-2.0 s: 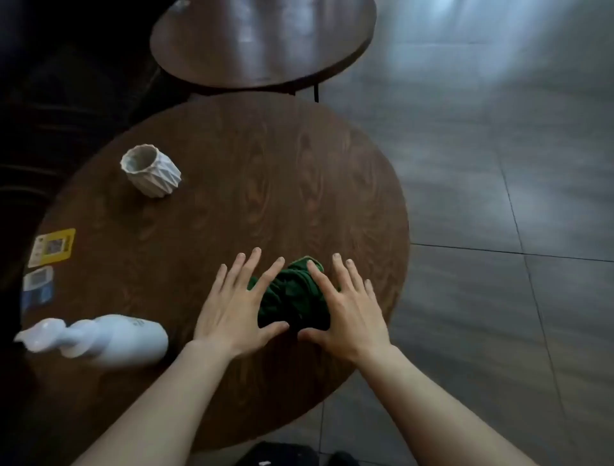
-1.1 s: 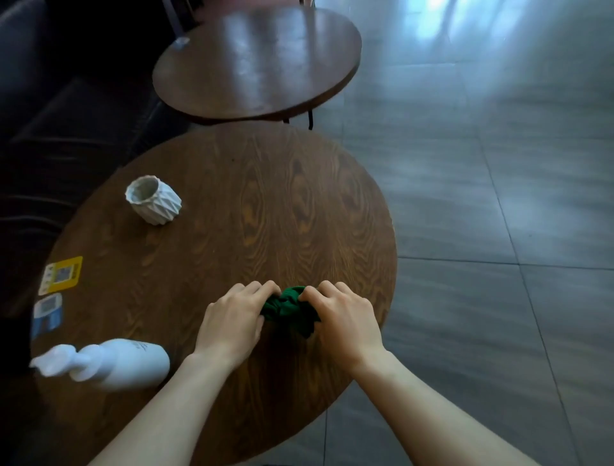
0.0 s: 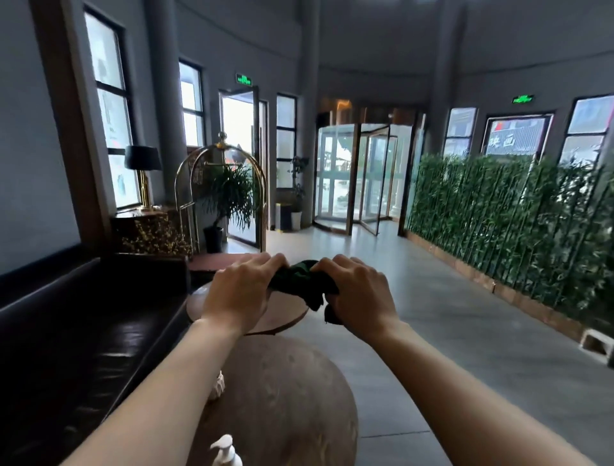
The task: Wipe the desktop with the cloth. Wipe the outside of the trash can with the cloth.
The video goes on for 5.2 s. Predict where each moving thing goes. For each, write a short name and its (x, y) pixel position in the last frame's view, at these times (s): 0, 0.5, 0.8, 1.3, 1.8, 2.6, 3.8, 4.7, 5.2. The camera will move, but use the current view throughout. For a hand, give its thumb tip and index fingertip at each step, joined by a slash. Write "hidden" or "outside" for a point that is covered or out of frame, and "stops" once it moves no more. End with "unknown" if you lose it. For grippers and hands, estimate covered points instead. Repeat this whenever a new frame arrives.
green cloth: (304, 282) (306, 246) (343, 259) (372, 336) (325, 419) outside outside outside outside
left hand: (277, 281)/(289, 263) (266, 240)/(283, 219) (303, 256)/(318, 232) (331, 339)/(349, 315) (287, 422)/(300, 397) outside outside outside outside
right hand: (326, 286)/(314, 267) (339, 246)/(320, 220) (374, 260)/(357, 233) (399, 336)/(383, 313) (356, 415)/(336, 388) outside outside outside outside

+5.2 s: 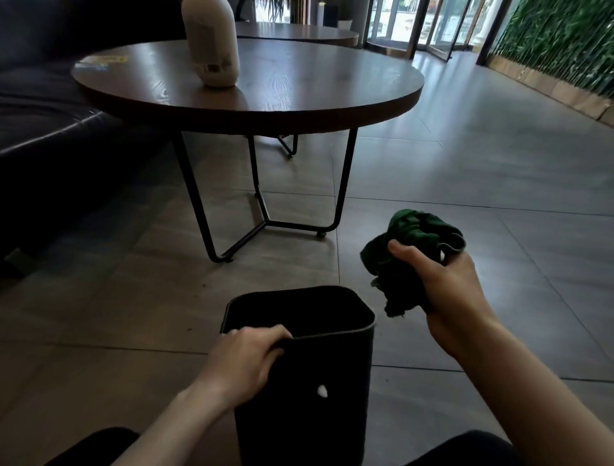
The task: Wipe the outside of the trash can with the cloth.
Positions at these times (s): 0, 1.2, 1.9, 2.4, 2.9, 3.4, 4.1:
green cloth: (411, 258) (327, 312) (286, 412) (306, 327) (309, 335) (323, 353) (290, 383)
black trash can: (301, 375) (288, 390) (289, 392) (289, 390) (290, 391) (290, 390) (295, 389)
left hand: (284, 347)/(293, 336) (266, 338)/(287, 291) (266, 334)/(289, 290) (268, 335)/(290, 292) (270, 334)/(293, 294) (270, 335)/(293, 294) (276, 339)/(303, 298)
right hand: (391, 247)/(402, 234) (315, 341)/(310, 319) (291, 440)/(271, 401) (309, 362)/(302, 334) (315, 366)/(303, 347) (330, 379)/(319, 369) (292, 412)/(281, 397)

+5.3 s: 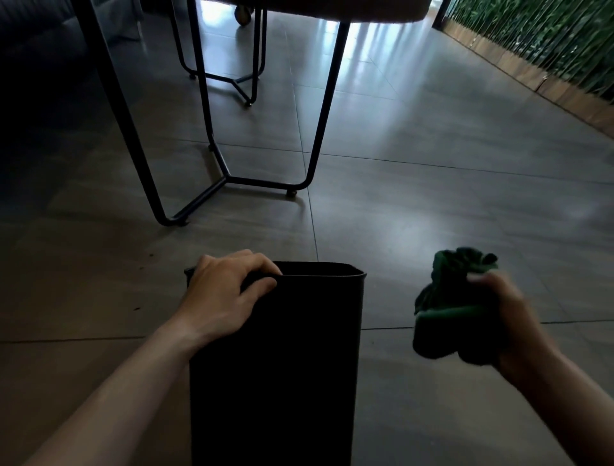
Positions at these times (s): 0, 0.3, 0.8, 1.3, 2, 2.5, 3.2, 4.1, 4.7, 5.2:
green cloth: (457, 307) (433, 299) (425, 332) (389, 289) (317, 345) (341, 251) (336, 374) (341, 285) (338, 362) (449, 295)
black trash can: (274, 365) (299, 356) (293, 346) (313, 342) (311, 345) (310, 347) (316, 345) (313, 341) (316, 336) (273, 340)
left hand: (273, 278)/(283, 276) (272, 292)/(280, 296) (244, 270)/(258, 268) (310, 317)/(328, 249) (297, 298)/(318, 225) (281, 272)/(316, 222) (285, 277)/(321, 228) (283, 276)/(319, 227) (287, 284)/(322, 234) (226, 285)/(255, 248)
right hand: (462, 275)/(453, 268) (411, 298)/(396, 252) (378, 321)/(377, 307) (334, 270)/(336, 252) (278, 418)/(264, 370) (326, 288)/(320, 253) (314, 405)/(291, 387) (336, 322)/(319, 305) (328, 386)/(316, 387) (450, 243)/(425, 252)

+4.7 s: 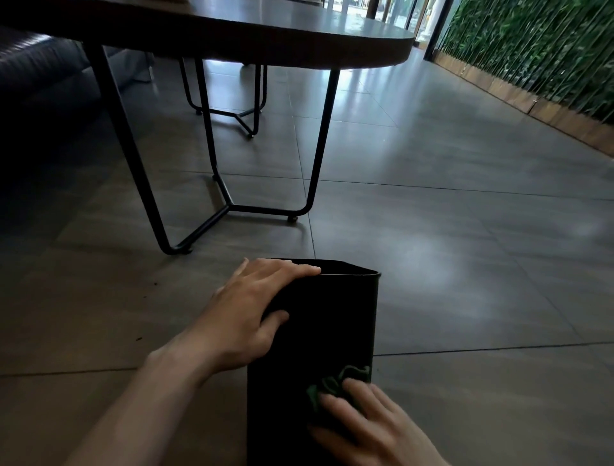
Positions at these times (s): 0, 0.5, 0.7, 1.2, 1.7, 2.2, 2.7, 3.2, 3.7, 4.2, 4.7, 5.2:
green cloth: (336, 392) (445, 321) (404, 337) (375, 351) (370, 333) (324, 312) (331, 283) (325, 282) (341, 284) (330, 300) (332, 289) (331, 284)
black trash can: (312, 365) (269, 370) (258, 371) (274, 367) (287, 364) (289, 362) stops
left hand: (283, 313)/(316, 263) (223, 315)/(252, 277) (206, 313)/(229, 287) (184, 290)/(200, 270) (257, 323)/(282, 273) (254, 318)/(280, 271) stops
right hand: (326, 418)/(314, 419) (441, 268)/(419, 277) (371, 314)/(357, 273) (340, 300)/(353, 302) (332, 285)/(339, 279) (291, 361)/(297, 327) (325, 315)/(319, 282) (315, 315)/(311, 279) (341, 317)/(330, 285) (339, 324)/(340, 270) (324, 311)/(320, 276) (318, 313)/(314, 278)

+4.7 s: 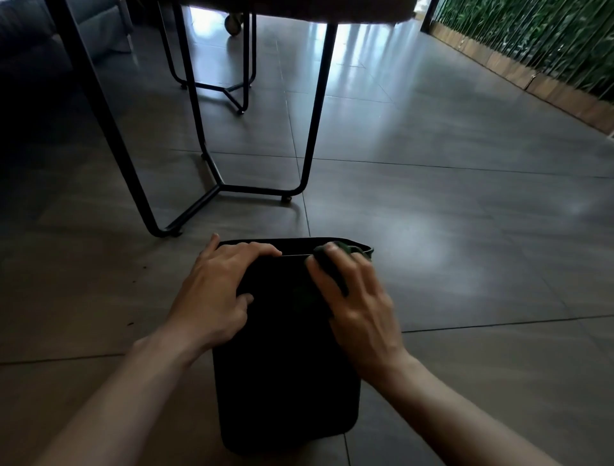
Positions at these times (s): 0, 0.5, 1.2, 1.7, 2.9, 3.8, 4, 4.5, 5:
green cloth: (331, 269) (329, 263) (313, 380) (306, 369) (332, 281) (398, 316) (378, 316) (353, 316) (325, 262)
black trash can: (289, 346) (290, 343) (293, 341) (290, 339) (288, 340) (265, 345) (259, 345) (262, 343) (247, 337)
left hand: (249, 300)/(280, 252) (249, 300)/(280, 250) (248, 301)/(281, 251) (247, 298)/(284, 248) (249, 295)/(283, 246) (193, 308)/(220, 275) (186, 307)/(200, 277) (271, 289)/(278, 215) (249, 300)/(260, 219)
right hand: (323, 292)/(318, 255) (316, 294)/(312, 258) (295, 410)/(266, 401) (283, 406)/(255, 390) (322, 315)/(309, 287) (369, 292)/(346, 257) (354, 292)/(343, 276) (299, 259)/(312, 256) (298, 236)/(304, 206)

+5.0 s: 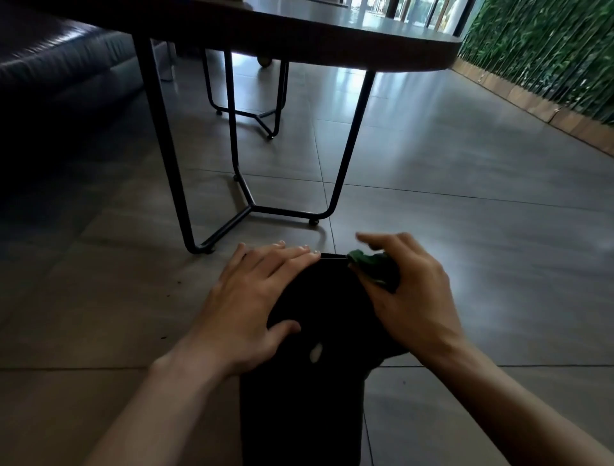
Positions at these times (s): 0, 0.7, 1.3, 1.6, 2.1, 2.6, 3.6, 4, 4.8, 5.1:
green cloth: (379, 293) (318, 363) (321, 431) (326, 295) (333, 273) (327, 284) (335, 297) (318, 332) (329, 384) (335, 288)
black trash can: (303, 363) (295, 367) (297, 373) (295, 375) (298, 374) (300, 369) stops
left hand: (302, 326)/(319, 248) (271, 311)/(300, 247) (267, 312)/(301, 251) (261, 308)/(300, 253) (256, 308)/(304, 252) (264, 313)/(306, 249) (272, 316)/(311, 256) (272, 319)/(312, 256) (275, 316)/(312, 253) (270, 313)/(312, 253)
right hand: (353, 266)/(359, 237) (302, 406)/(273, 390) (310, 415)/(298, 399) (313, 321)/(307, 285) (321, 301)/(318, 262) (316, 317)/(312, 280) (322, 338)/(315, 302) (317, 373)/(298, 349) (303, 419)/(275, 406) (330, 321)/(321, 287)

